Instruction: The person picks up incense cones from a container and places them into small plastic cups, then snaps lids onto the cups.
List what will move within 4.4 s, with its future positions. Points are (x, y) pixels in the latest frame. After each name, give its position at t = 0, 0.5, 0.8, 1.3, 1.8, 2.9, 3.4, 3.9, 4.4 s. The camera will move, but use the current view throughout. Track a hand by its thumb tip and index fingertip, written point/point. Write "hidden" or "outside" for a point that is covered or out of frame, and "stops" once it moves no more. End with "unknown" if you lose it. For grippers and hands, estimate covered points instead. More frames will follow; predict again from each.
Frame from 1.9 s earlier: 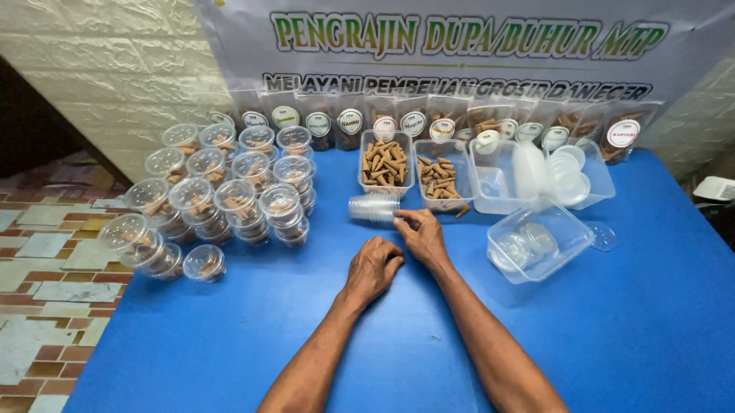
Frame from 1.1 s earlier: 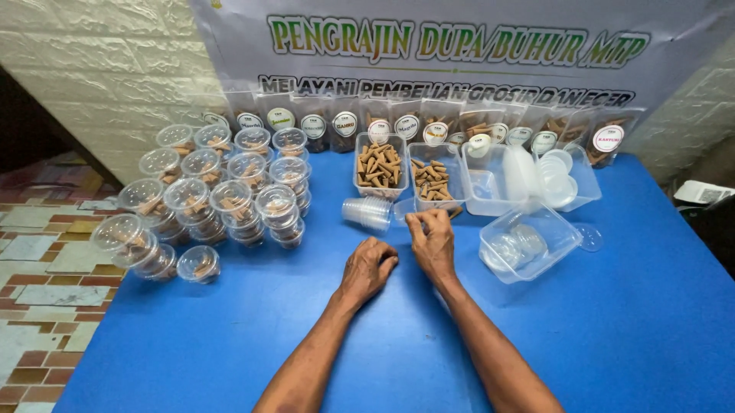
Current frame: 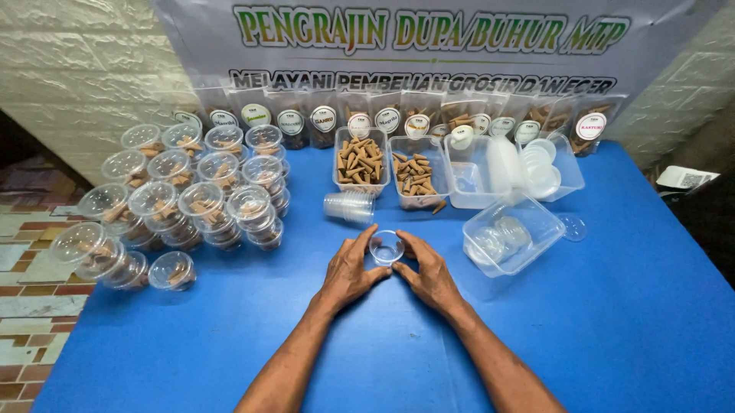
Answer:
brown incense cone: hidden hidden hidden hidden (428, 171) (384, 254) stops
right hand: (395, 265)/(394, 228) (412, 229)/(409, 207) (428, 184)/(424, 178) (424, 190)/(427, 181) (429, 183)/(426, 177) (393, 239)/(395, 229) (396, 239)/(395, 234) (419, 196)/(420, 190) (418, 180)/(417, 168)

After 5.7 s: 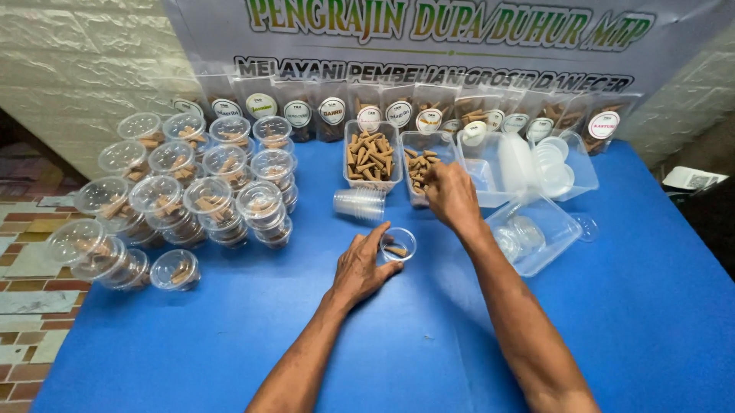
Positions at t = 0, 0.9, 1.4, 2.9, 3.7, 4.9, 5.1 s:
brown incense cone: (428, 180) (403, 248) stops
right hand: (432, 186)/(426, 183) (409, 252)/(412, 226) (403, 259)/(417, 227) (413, 164)/(409, 152) (425, 159)/(425, 154) (425, 230)/(415, 221) (423, 242)/(416, 227)

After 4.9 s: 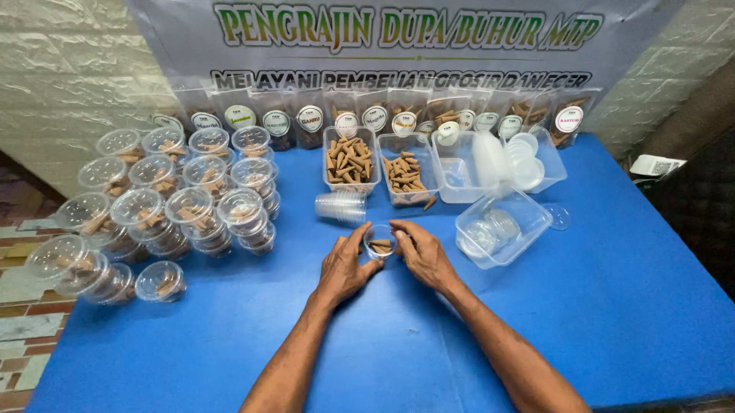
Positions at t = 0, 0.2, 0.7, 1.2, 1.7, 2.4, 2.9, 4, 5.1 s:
brown incense cone: hidden hidden hidden hidden hidden (401, 161) (377, 240) (383, 249) (387, 252)
left hand: (379, 267)/(370, 227) (384, 266)/(372, 225) (386, 264)/(372, 223) (381, 265)/(368, 226) (379, 267)/(369, 228) (378, 263)/(368, 226) (382, 261)/(370, 225) (385, 271)/(375, 222) (393, 273)/(383, 240)
right hand: (399, 231)/(390, 223) (398, 243)/(391, 229) (395, 244)/(392, 227) (405, 203)/(405, 191) (396, 168)/(394, 161) (403, 165)/(404, 159) (383, 242)/(383, 238) (398, 249)/(387, 252) (407, 247)/(392, 257)

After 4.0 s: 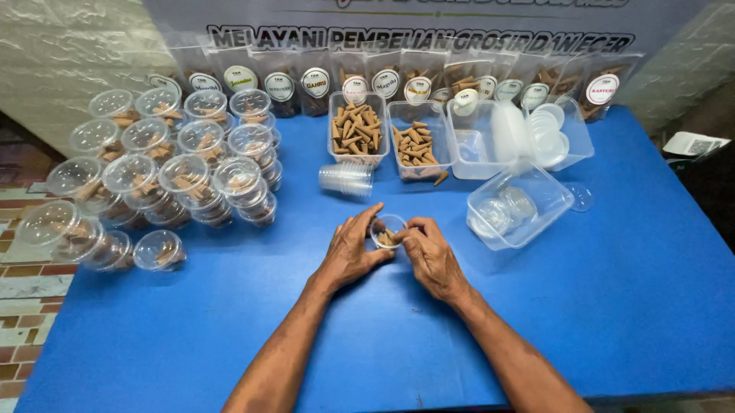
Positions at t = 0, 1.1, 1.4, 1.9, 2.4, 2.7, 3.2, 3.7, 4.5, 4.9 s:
left hand: (392, 258)/(383, 205) (401, 261)/(391, 225) (401, 263)/(392, 223) (401, 260)/(391, 219) (391, 250)/(384, 209) (391, 250)/(385, 212) (390, 251)/(386, 213) (392, 254)/(389, 215) stops
right hand: (407, 237)/(395, 239) (416, 237)/(400, 244) (412, 240)/(394, 245) (408, 236)/(395, 223) (403, 245)/(409, 209) (402, 244)/(408, 208) (490, 200)/(499, 183) (496, 242)/(505, 234) (503, 195)/(512, 190) (508, 193)/(511, 191)

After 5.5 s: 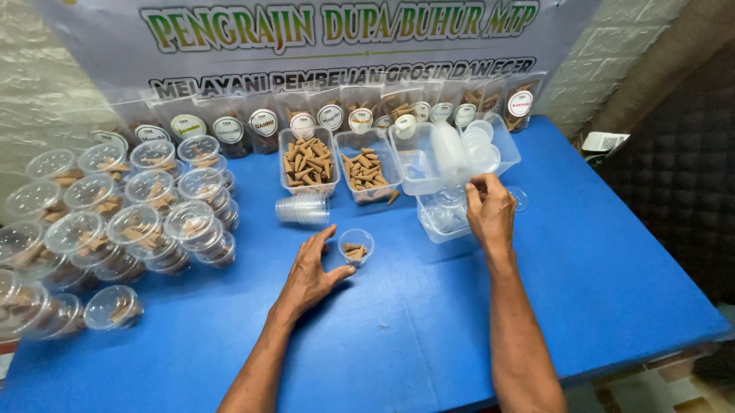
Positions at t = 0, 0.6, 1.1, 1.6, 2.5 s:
clear round plastic lid: hidden hidden hidden (451, 217) (372, 238)
left hand: (352, 275)/(335, 227) (345, 258)/(326, 225) (343, 255)/(327, 225) (344, 256)/(328, 226) (363, 257)/(365, 236)
right hand: (469, 185)/(470, 180) (468, 193)/(478, 192) (484, 196)/(491, 175) (445, 214)/(451, 210) (385, 225)/(377, 221)

